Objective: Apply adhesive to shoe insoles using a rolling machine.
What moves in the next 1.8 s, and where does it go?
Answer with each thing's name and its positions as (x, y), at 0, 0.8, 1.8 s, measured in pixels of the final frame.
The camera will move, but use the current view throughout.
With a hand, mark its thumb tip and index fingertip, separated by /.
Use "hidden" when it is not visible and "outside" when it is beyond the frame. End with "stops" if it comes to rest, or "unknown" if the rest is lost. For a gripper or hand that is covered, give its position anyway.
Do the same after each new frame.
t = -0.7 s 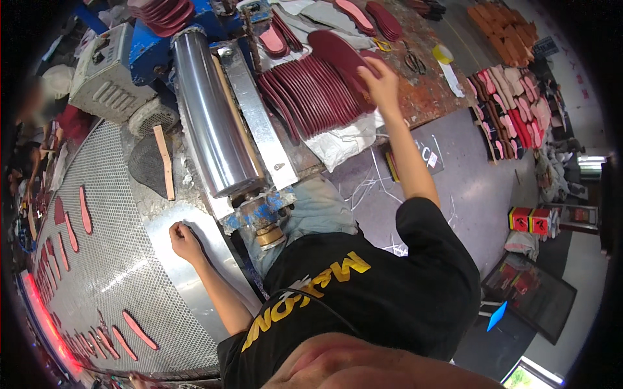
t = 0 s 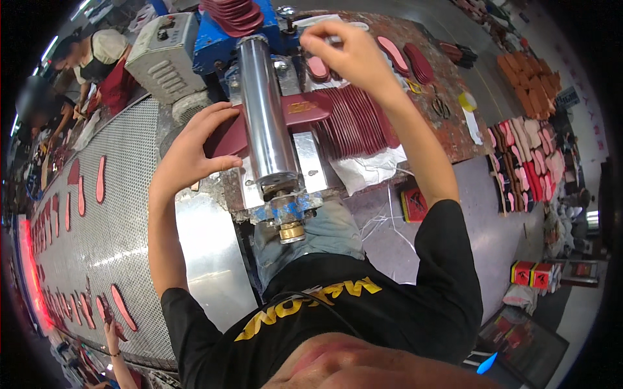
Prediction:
maroon insole with pink underside: (270, 122) (159, 270) (151, 300)
maroon insole: hidden outside (317, 92)
left hand: (238, 162)/(234, 112) (163, 276)/(162, 266) (193, 165)/(181, 130)
right hand: (303, 44)/(306, 39) outside (338, 103)/(337, 72)

